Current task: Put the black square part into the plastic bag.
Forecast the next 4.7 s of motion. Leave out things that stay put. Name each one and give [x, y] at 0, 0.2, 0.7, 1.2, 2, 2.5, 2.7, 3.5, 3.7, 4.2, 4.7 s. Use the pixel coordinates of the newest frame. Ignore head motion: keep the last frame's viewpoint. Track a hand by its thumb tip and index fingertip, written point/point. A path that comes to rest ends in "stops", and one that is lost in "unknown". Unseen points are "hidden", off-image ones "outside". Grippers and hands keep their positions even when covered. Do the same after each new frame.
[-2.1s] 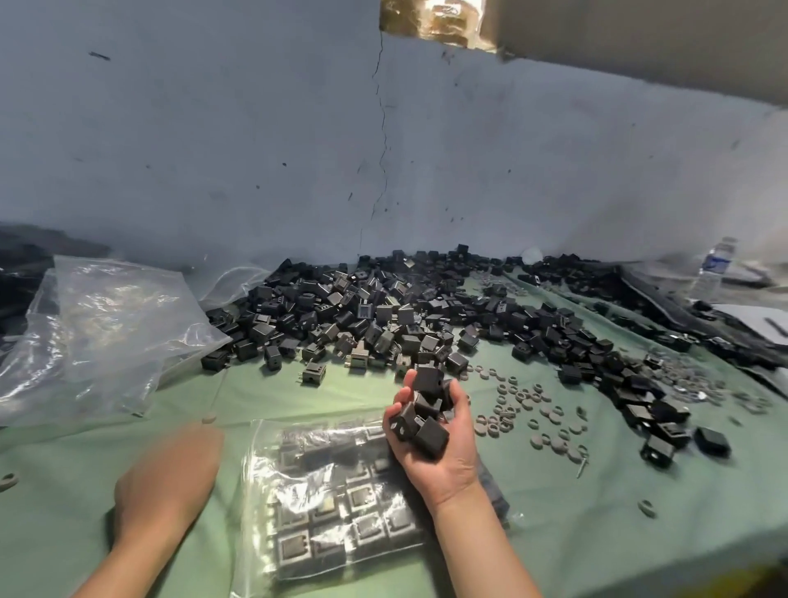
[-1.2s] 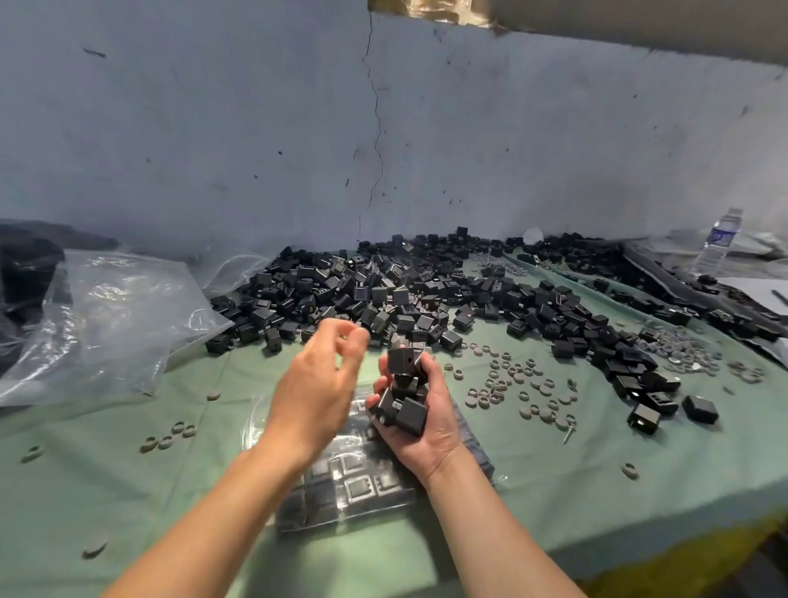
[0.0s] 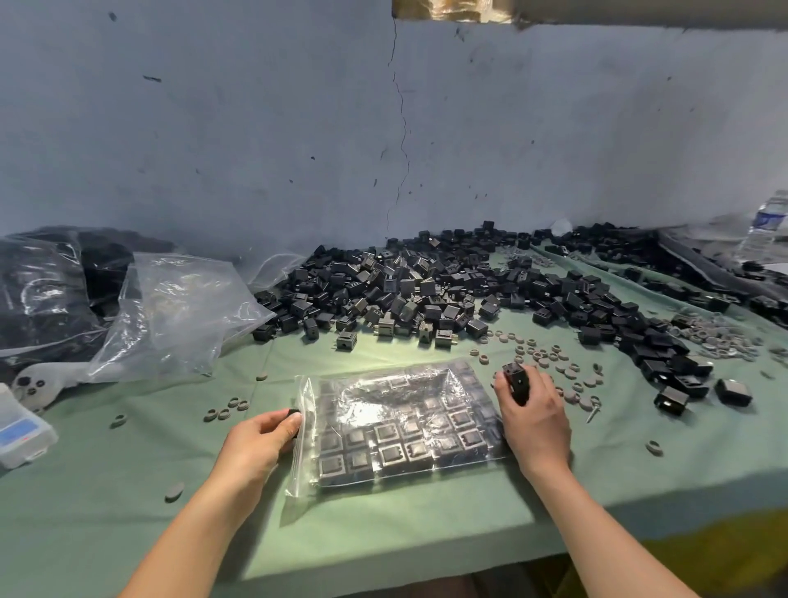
handful of black square parts: [516, 382] [515, 382] [511, 385] [515, 386] [380, 376] [380, 373] [380, 372] [534, 385] stops
black square part: [293, 414] [311, 421] [349, 418] hidden hidden hidden hidden hidden hidden hidden hidden
black square part: hidden hidden hidden hidden [376, 367] [272, 410] [263, 410] [280, 421] [315, 421] [315, 419] [333, 412]
left hand: [299, 422]/[299, 416] [307, 415]/[314, 414] [325, 407]/[334, 418] [204, 411]/[211, 407] [238, 395]/[267, 405] [253, 408]/[268, 404] [250, 408]/[259, 400] [273, 415]/[284, 414] [305, 416]/[314, 417] [302, 413]/[313, 412] [306, 399]/[297, 385]
right hand: [500, 375]/[514, 373] [500, 375]/[514, 373] [495, 379]/[510, 377] [500, 382]/[516, 369] [369, 379]/[370, 358] [299, 400]/[286, 366] [362, 369]/[361, 334] [519, 374]/[514, 368] stops

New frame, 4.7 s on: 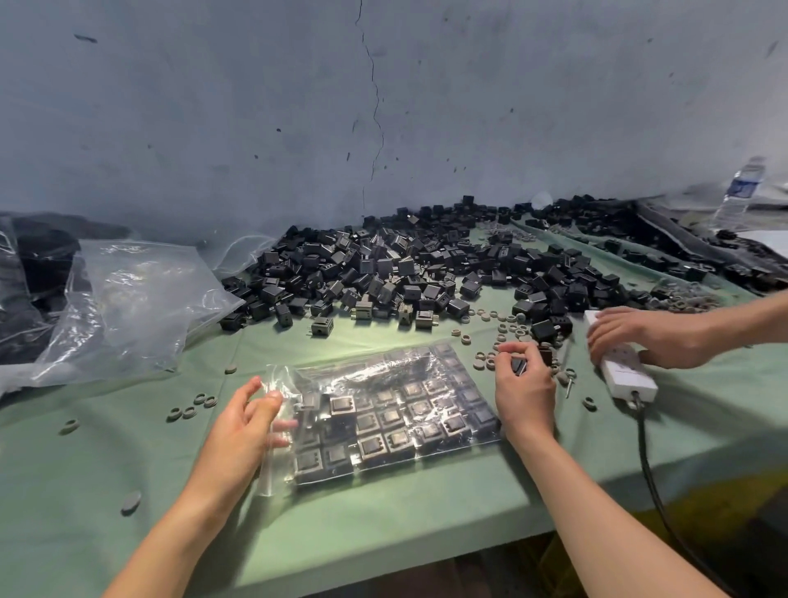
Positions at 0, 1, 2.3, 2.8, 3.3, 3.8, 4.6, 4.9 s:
handful of black square parts: [518, 365] [519, 365] [525, 364] [440, 370] [394, 361] [487, 351] [506, 379] [501, 381]
black square part: hidden hidden hidden [441, 391] [387, 396] [210, 407] [295, 412] [298, 414]
left hand: [276, 393]/[267, 377] [289, 414]/[275, 378] [213, 414]/[231, 399] [367, 385]/[377, 373] [381, 398]/[371, 372] [213, 408]/[204, 393] [272, 423]/[283, 404] [283, 420]/[279, 400]
right hand: [504, 354]/[500, 353] [504, 353]/[499, 352] [512, 354]/[505, 349] [434, 329]/[433, 317] [385, 327]/[381, 317] [462, 334]/[457, 327] [498, 370]/[497, 371] [494, 371]/[494, 372]

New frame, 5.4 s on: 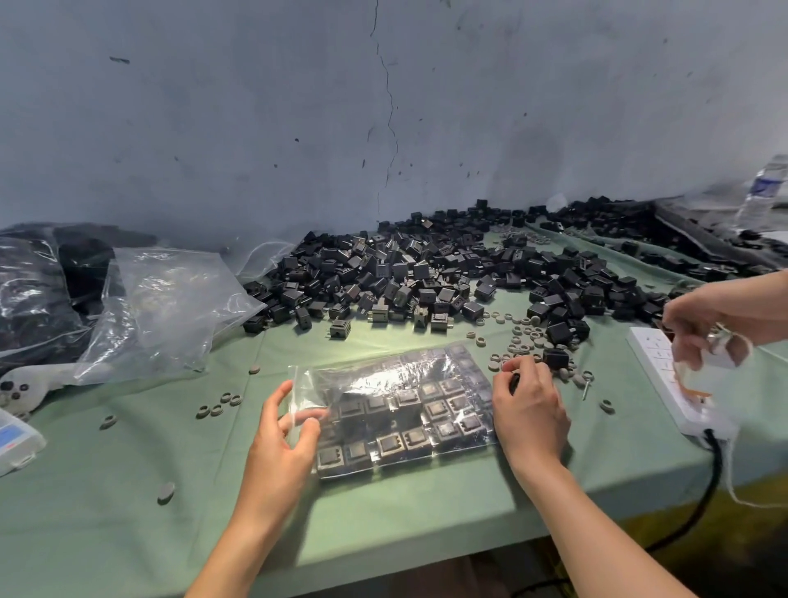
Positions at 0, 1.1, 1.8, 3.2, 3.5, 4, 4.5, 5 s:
clear zip bag of black parts: [396, 411] [378, 403] [378, 403] [392, 411] [389, 413] [389, 416] [389, 416] [383, 414]
handful of black square parts: [513, 382] [356, 395] [499, 380] hidden hidden hidden hidden hidden
black square part: hidden [338, 369] [298, 417] hidden hidden hidden hidden hidden
black square part: hidden hidden hidden hidden hidden [379, 377] [267, 417] [310, 407]
left hand: [317, 418]/[294, 377] [339, 367]/[365, 364] [306, 415]/[294, 413] [329, 388]/[336, 393] [268, 394]/[282, 392] [353, 371]/[378, 376] [253, 415]/[269, 420] [299, 426]/[297, 397]
right hand: [507, 374]/[508, 376] [318, 391]/[321, 315] [488, 383]/[494, 341] [452, 394]/[451, 360] [453, 385]/[454, 356] [364, 384]/[378, 346] [423, 403]/[423, 367] [386, 413]/[382, 384]

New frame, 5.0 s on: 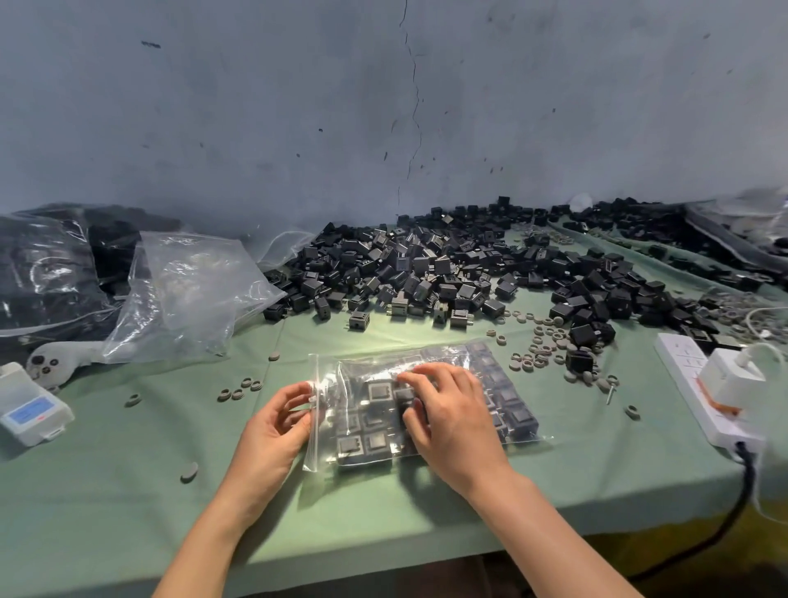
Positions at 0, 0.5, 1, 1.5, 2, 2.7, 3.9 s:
left hand: [319, 415]/[318, 386] [334, 422]/[340, 399] [333, 416]/[335, 392] [332, 417]/[337, 399] [335, 420]/[338, 413] [311, 429]/[346, 413] [353, 380]/[363, 387]
right hand: [407, 407]/[403, 377] [384, 402]/[383, 384] [376, 407]/[379, 379] [379, 404]/[363, 366] [389, 403]/[371, 371] [360, 413]/[356, 380] [407, 396]/[403, 382]

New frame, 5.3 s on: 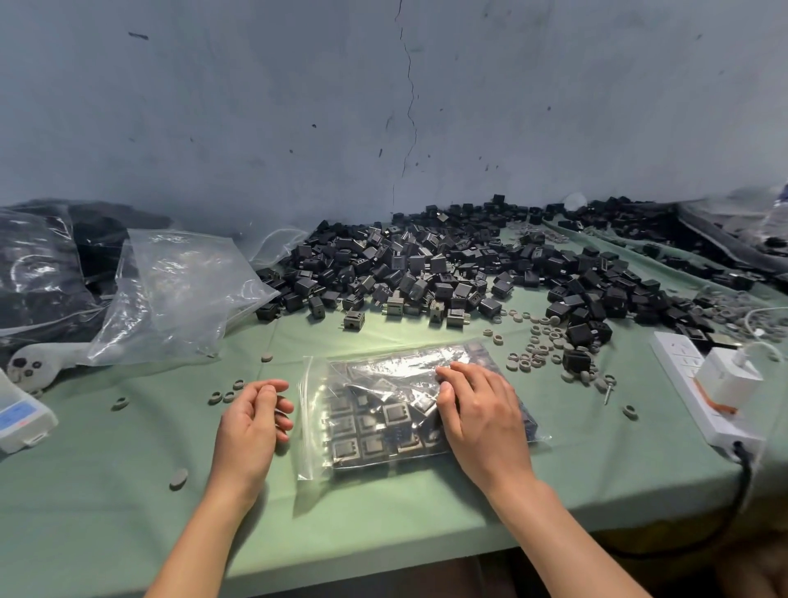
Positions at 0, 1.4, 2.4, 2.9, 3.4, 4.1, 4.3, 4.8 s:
handful of black square parts: hidden [405, 309] [263, 330] [358, 324] [464, 325] [471, 399] [456, 441] [433, 429]
black square part: hidden hidden hidden [296, 273] [260, 381] [324, 420] [322, 404] [302, 371]
left hand: [267, 389]/[286, 389] [372, 306]/[354, 292] [227, 301]/[268, 300] [308, 261]/[304, 260] [286, 386]/[267, 367] [327, 442]/[337, 404] [323, 421]/[329, 399] [296, 363]/[322, 376]
right hand: [450, 383]/[442, 373] [389, 323]/[410, 290] [304, 274]/[284, 302] [365, 293]/[337, 306] [478, 284]/[455, 298] [455, 373]/[452, 376] [430, 417]/[426, 411] [404, 391]/[400, 405]

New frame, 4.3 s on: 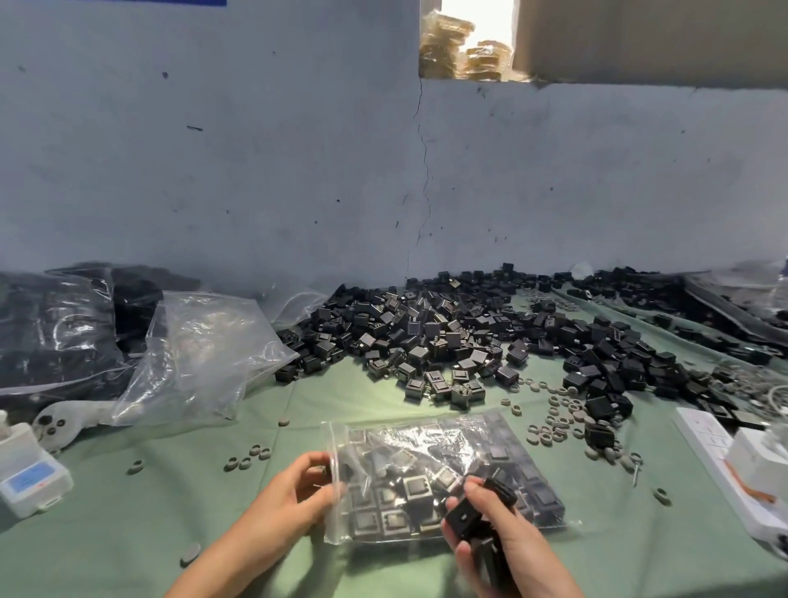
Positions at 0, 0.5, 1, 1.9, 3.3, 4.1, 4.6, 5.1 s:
handful of black square parts: [483, 524] [458, 510] [450, 513] [456, 502] [462, 475] [498, 451] [516, 458] [494, 466]
black square part: [341, 476] [324, 440] [371, 441] [343, 441] [307, 459] [295, 482] [369, 495] [386, 489]
left hand: [341, 495]/[348, 471] [320, 432]/[342, 446] [371, 430]/[382, 439] [343, 429]/[358, 440] [305, 450]/[323, 462] [295, 508]/[302, 472] [322, 483]/[328, 458] [347, 468]/[349, 456]
right hand: [456, 496]/[449, 488] [429, 466]/[422, 480] [432, 465]/[420, 478] [436, 466]/[428, 474] [443, 443]/[443, 456] [494, 416]/[486, 419] [488, 452]/[503, 434] [472, 468]/[488, 442]

